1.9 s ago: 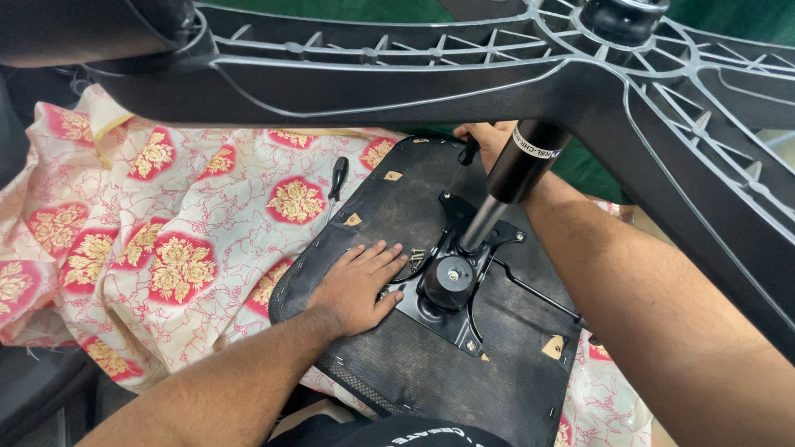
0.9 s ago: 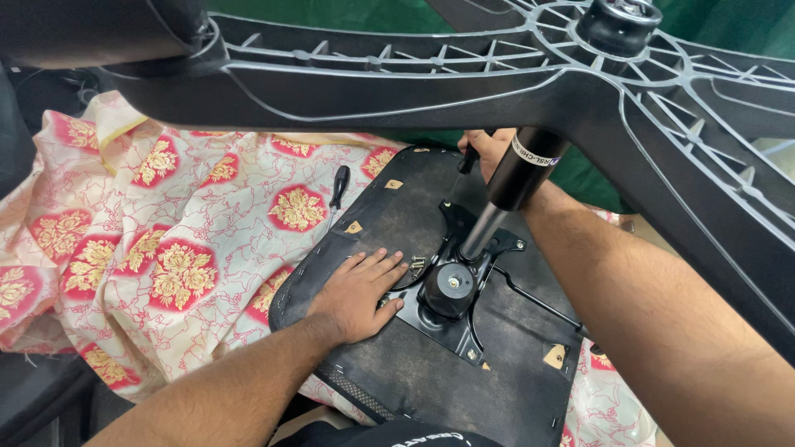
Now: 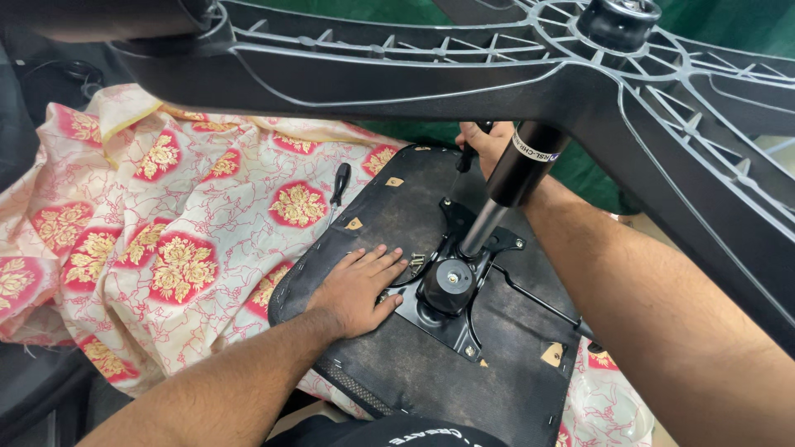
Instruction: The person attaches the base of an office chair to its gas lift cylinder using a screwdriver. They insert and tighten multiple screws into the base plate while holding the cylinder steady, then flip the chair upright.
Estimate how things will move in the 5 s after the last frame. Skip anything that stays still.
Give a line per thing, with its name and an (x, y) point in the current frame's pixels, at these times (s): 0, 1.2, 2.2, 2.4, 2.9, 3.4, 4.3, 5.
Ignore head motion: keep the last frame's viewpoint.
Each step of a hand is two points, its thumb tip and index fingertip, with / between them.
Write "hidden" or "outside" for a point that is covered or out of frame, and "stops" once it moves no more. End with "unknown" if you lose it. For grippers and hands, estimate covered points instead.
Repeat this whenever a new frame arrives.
black-handled flathead screwdriver: (463, 166) (458, 167) (460, 167) (461, 167) (463, 166) (458, 168) (551, 218) (568, 358)
left hand: (399, 300)/(405, 259) (398, 298)/(403, 260) (398, 300)/(402, 261) (398, 300)/(402, 261) (397, 301)/(402, 262) (397, 299)/(402, 260) (397, 303)/(401, 264) (373, 274)/(373, 249)
right hand: (461, 121)/(460, 122) (462, 125)/(460, 111) (462, 123)/(460, 112) (465, 112)/(460, 102) (460, 124)/(460, 125) (452, 158)/(459, 134) (559, 229)/(585, 235) (576, 385)/(601, 390)

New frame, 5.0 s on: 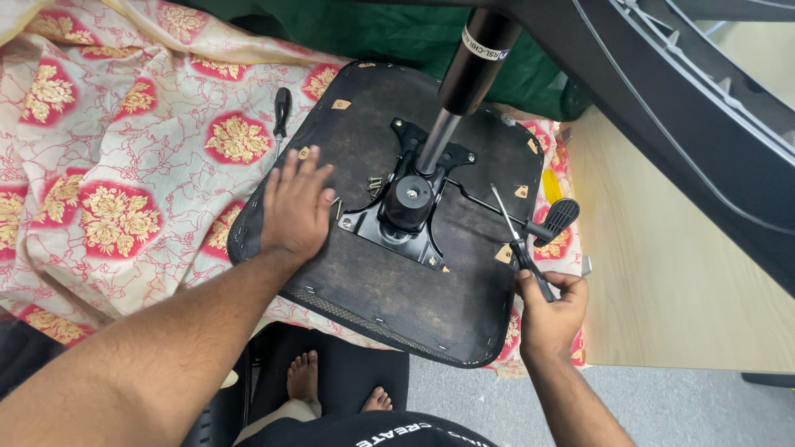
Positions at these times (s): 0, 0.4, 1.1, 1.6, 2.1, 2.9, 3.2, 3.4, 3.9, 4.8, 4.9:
black-handled flathead screwdriver: (519, 251) (512, 252) (466, 273) (455, 285) (427, 287) (388, 291) (409, 288) (417, 279) (366, 254) (343, 201) (340, 193)
black office chair with five-leg base: (425, 169) (423, 170) (426, 168) (422, 166) (420, 167) (414, 173) (415, 171) (412, 168) (411, 164) (408, 160) (406, 159)
brass-colored screw: hidden hidden (296, 207) (286, 217) (276, 208) (261, 194) (252, 186) (249, 183) (262, 184) (289, 155) (290, 156)
left hand: (330, 192)/(327, 167) (305, 183)/(291, 167) (318, 219)/(293, 179) (287, 218)/(290, 208) (269, 225)/(266, 224) (266, 202)/(255, 191) (256, 185)/(246, 184) (252, 181)/(242, 183) (272, 186)/(263, 178) (294, 156)/(294, 152) (295, 158)/(294, 153)
right hand: (526, 273)/(547, 274) (499, 282)/(522, 266) (468, 307)/(484, 287) (460, 318)/(475, 301) (439, 323)/(451, 307) (406, 325)/(414, 306) (420, 322)/(431, 301) (426, 316)/(441, 293) (375, 288)/(388, 268) (354, 235)/(367, 216) (348, 223)/(362, 204)

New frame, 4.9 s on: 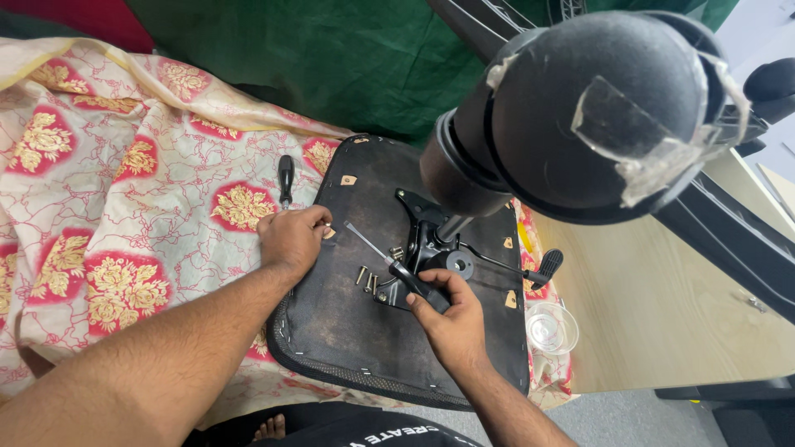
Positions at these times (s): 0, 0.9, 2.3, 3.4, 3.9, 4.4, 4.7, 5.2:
black-handled flathead screwdriver: (399, 269) (369, 197) (344, 183) (343, 177) (344, 178) (339, 177) (346, 182) (349, 183)
left hand: (329, 227)/(328, 222) (330, 233)/(328, 217) (336, 232)/(332, 218) (336, 229)/(333, 214) (332, 231)/(331, 209) stops
right hand: (409, 298)/(419, 279) (383, 195)/(391, 152) (340, 167)/(355, 141) (338, 155)/(343, 137) (346, 149)/(347, 130) (346, 155)/(339, 130) (344, 160)/(353, 135) (354, 161)/(367, 147)

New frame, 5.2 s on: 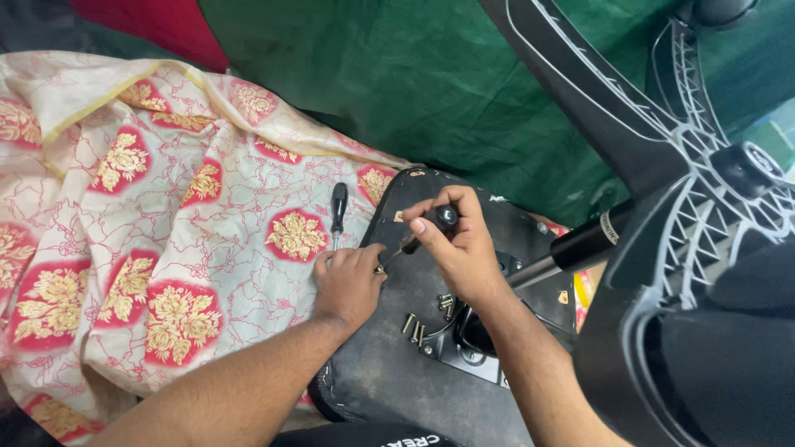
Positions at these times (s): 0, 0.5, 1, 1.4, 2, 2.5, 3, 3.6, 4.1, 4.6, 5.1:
black-handled flathead screwdriver: (411, 243) (406, 243) (400, 244) (401, 244) (399, 240) (397, 239) (396, 240) (403, 244) (399, 242) (403, 238) (403, 236)
right hand: (420, 222)/(435, 207) (417, 222)/(438, 200) (399, 221)/(421, 196) (402, 220)/(426, 197) (414, 218)/(420, 188) (407, 224)/(411, 193) (403, 215)/(414, 191) (407, 214)/(426, 190) (401, 223)/(414, 192) (414, 218)/(421, 190) (411, 217)/(420, 192)

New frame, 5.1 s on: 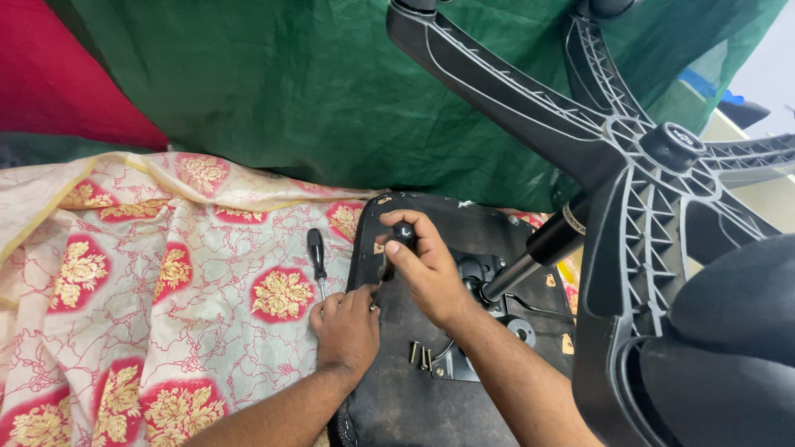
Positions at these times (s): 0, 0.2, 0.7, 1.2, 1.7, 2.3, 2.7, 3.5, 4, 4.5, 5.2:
right hand: (390, 251)/(392, 225) (383, 248)/(402, 227) (377, 253)/(386, 223) (387, 255)/(391, 222) (381, 262)/(382, 231) (379, 247)/(396, 225) (381, 247)/(401, 227) (380, 249)/(396, 228) (380, 246)/(389, 224) (376, 245)/(386, 222) (388, 249)/(387, 222)

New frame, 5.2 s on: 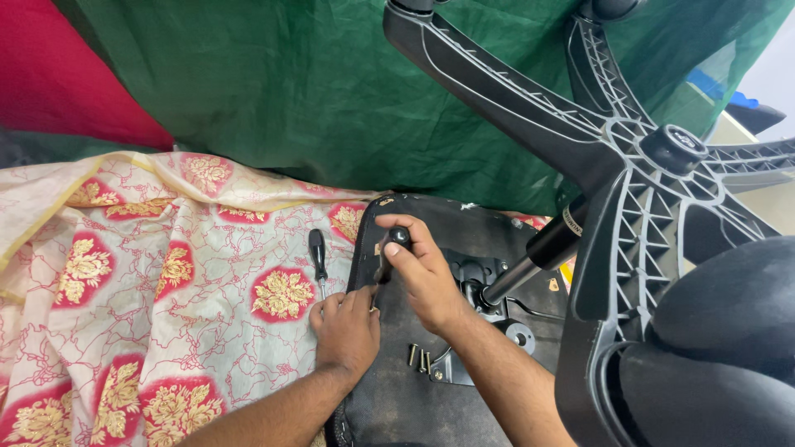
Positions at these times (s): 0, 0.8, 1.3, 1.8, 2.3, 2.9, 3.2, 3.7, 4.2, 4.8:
right hand: (385, 250)/(384, 223) (384, 252)/(384, 217) (380, 256)/(375, 221) (386, 254)/(381, 226) (386, 250)/(379, 228) (380, 245)/(393, 226) (392, 250)/(389, 218) (377, 256)/(374, 230) (392, 242)/(393, 228) (390, 240)/(400, 229)

